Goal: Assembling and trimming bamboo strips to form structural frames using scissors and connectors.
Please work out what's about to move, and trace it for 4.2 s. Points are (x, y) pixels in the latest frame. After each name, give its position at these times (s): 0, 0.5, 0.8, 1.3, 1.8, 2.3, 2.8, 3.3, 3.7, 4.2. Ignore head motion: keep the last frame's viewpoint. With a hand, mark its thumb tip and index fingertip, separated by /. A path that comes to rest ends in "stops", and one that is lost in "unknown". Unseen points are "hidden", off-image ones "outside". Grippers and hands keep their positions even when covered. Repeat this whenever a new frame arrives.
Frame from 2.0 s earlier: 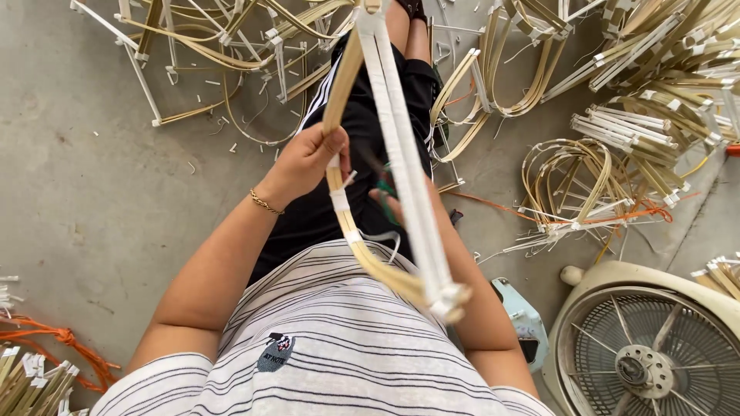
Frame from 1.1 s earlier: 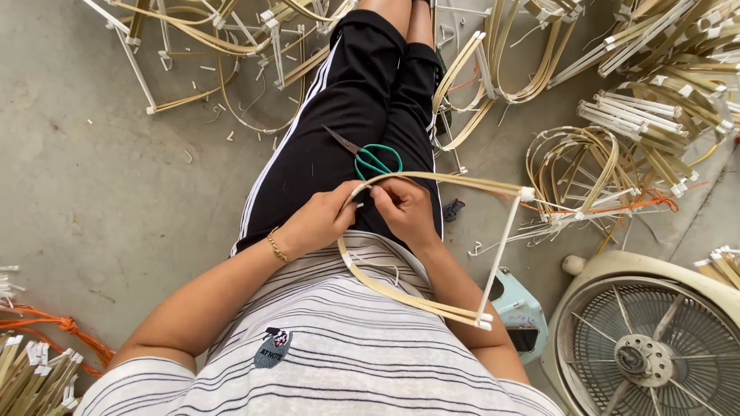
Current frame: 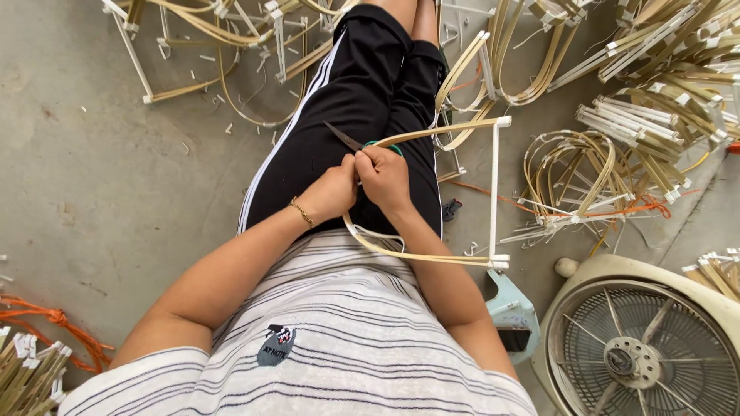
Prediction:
D-shaped bamboo frame with white crossbar: (425, 194) (426, 196) (436, 207) (427, 225) (437, 195) (408, 207) (412, 195) (417, 210) (431, 243) (401, 132)
left hand: (357, 178)/(354, 172) (363, 156)/(376, 154) (362, 182)/(367, 170) (362, 176)/(361, 175) (361, 143)/(368, 137) (357, 142)/(361, 150) (353, 136)/(358, 128) (373, 136)/(369, 142) (396, 179)/(372, 172) (316, 86)/(329, 70)
right hand: (360, 155)/(363, 166) (359, 175)/(357, 182) (367, 164)/(364, 171) (361, 165)/(362, 169) (361, 196)/(361, 207) (361, 171)/(376, 185) (358, 177)/(353, 196) (354, 161)/(354, 182) (333, 219)/(340, 234) (368, 174)/(372, 142)

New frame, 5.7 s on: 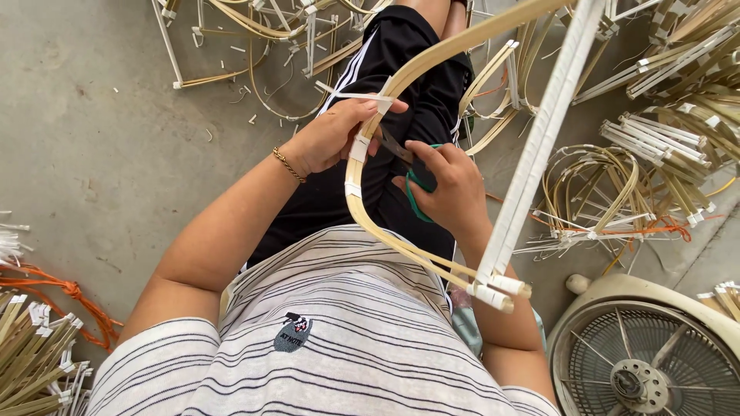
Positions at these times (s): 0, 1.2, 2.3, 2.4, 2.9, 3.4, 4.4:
green-handled scissors: (413, 165) (429, 159) (400, 154) stops
D-shaped bamboo frame with white crossbar: (451, 156) (472, 161) (409, 138) (404, 139) hidden hidden hidden
D-shaped bamboo frame with white crossbar: (595, 193) (595, 193) (595, 193) (595, 193) (595, 193) (582, 194) (455, 129)
left hand: (374, 105)/(403, 107) (383, 135)/(399, 135) (345, 120)/(350, 95) (342, 120)/(348, 98) (342, 84)/(329, 43) (362, 124)/(361, 107) (362, 152)/(362, 148)
right hand: (396, 181)/(410, 144) (408, 170)/(429, 150) (451, 183)/(448, 161) (445, 184)/(445, 159) (530, 180)/(543, 175) (535, 208)/(541, 214) (536, 208)/(500, 194)

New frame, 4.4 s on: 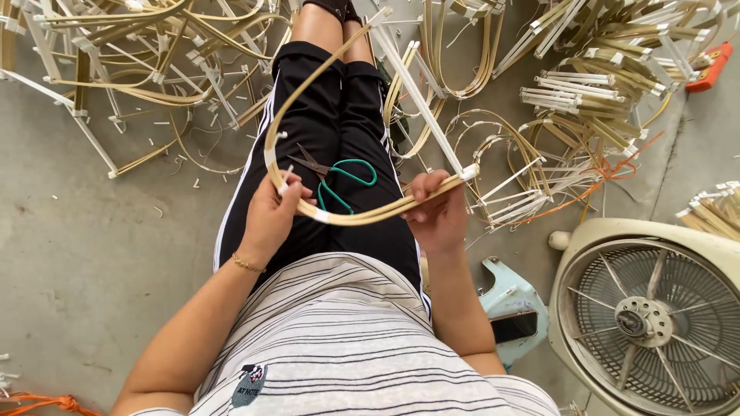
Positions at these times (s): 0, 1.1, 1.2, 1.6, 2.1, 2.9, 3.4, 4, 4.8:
green-handled scissors: (331, 176) (331, 176) (331, 176) (331, 176) (331, 176) (331, 176) (328, 175) (361, 214) (358, 238)
D-shaped bamboo frame with white crossbar: (361, 139) (320, 157) (311, 154) (290, 143) (340, 133) (331, 140) (334, 123) (296, 127) (312, 141)
left hand: (295, 185)/(295, 181) (277, 163)/(286, 153) (274, 162)/(283, 151) (270, 161)/(284, 152) (283, 160)/(288, 146) (340, 200)/(337, 196) (328, 171)/(332, 173) (286, 131)/(313, 131) (302, 170)/(365, 163)
right hand: (466, 183)/(429, 182) (408, 221)/(396, 170) (407, 212)/(398, 155) (342, 196)/(344, 168) (385, 211)/(376, 204) (438, 196)/(435, 195) (321, 209)/(327, 172) (376, 220)/(352, 226) (391, 238)/(342, 264)

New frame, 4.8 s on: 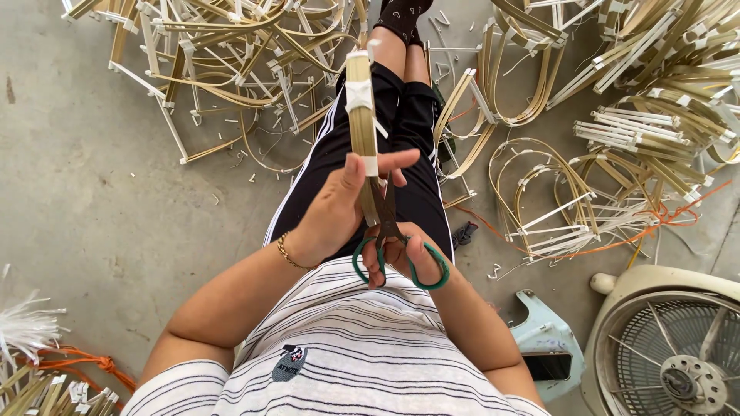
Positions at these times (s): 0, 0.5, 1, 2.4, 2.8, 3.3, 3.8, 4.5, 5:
green-handled scissors: (391, 235) (393, 241) (395, 243) (403, 235) (400, 239) (397, 243) (403, 259) (404, 247) (403, 243)
D-shaped bamboo frame with white crossbar: (362, 133) (375, 144) (382, 148) (383, 142) (381, 140) (380, 140) (392, 151) (397, 148) (377, 144)
left hand: (350, 158)/(410, 161) (367, 170)/(401, 155) (371, 180)/(410, 173) (367, 144)/(409, 150) (370, 165)/(406, 155) (369, 179)/(405, 171) (363, 164)/(402, 162) (377, 194)/(398, 204) (371, 179)/(402, 167)
right hand: (425, 238)/(371, 259) (397, 250)/(395, 267) (412, 247)/(389, 276) (443, 231)/(392, 271) (432, 241)/(386, 268) (425, 252)/(382, 276) (439, 264)/(389, 287) (431, 259)/(382, 266) (409, 251)/(406, 271)

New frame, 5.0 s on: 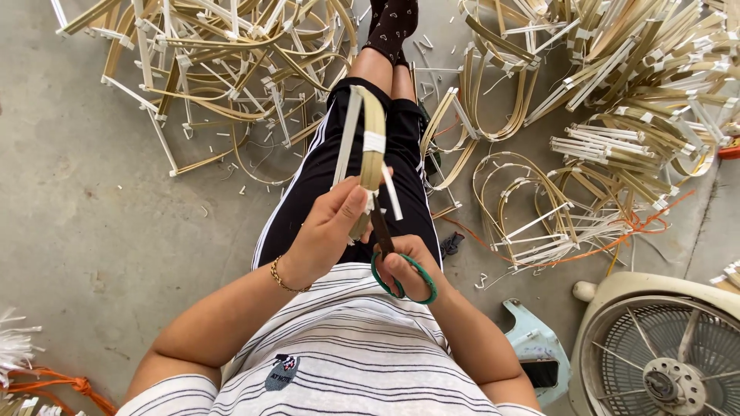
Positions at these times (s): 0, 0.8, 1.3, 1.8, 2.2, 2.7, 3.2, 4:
green-handled scissors: (391, 252) (408, 246) (395, 249) (393, 249) (393, 250) (444, 211) hidden hidden
D-shaped bamboo frame with white crossbar: (365, 156) (350, 141) (367, 128) (358, 127) (359, 128) (364, 136) (378, 203) (398, 195)
left hand: (360, 190)/(390, 178) (339, 152)/(367, 127) (370, 194)/(396, 176) (371, 206)/(389, 174) (379, 218)/(394, 185) (347, 155)/(365, 142) (349, 152)/(359, 166) (354, 178)/(357, 161)
right hand: (397, 259)/(394, 280) (425, 255)/(380, 263) (429, 236)/(382, 276) (407, 251)/(393, 278) (416, 247)/(379, 277) (438, 218)/(458, 205) (411, 202)/(425, 186) (467, 220)/(448, 221)

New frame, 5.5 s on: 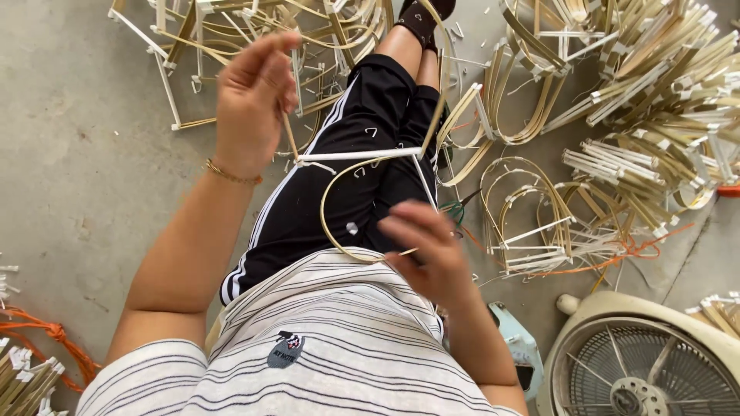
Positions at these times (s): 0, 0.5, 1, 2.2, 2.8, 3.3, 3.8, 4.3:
D-shaped bamboo frame with white crossbar: (370, 144) (433, 196) (461, 219) (414, 179) (511, 202) (551, 350) (560, 290) (569, 268)
left hand: (282, 59)/(290, 43) (463, 286)/(519, 212) (511, 237)/(546, 183) (365, 150)/(358, 143) (345, 100)/(349, 91) (340, 82)/(346, 59) (415, 333)/(420, 307) (447, 314)/(448, 312)

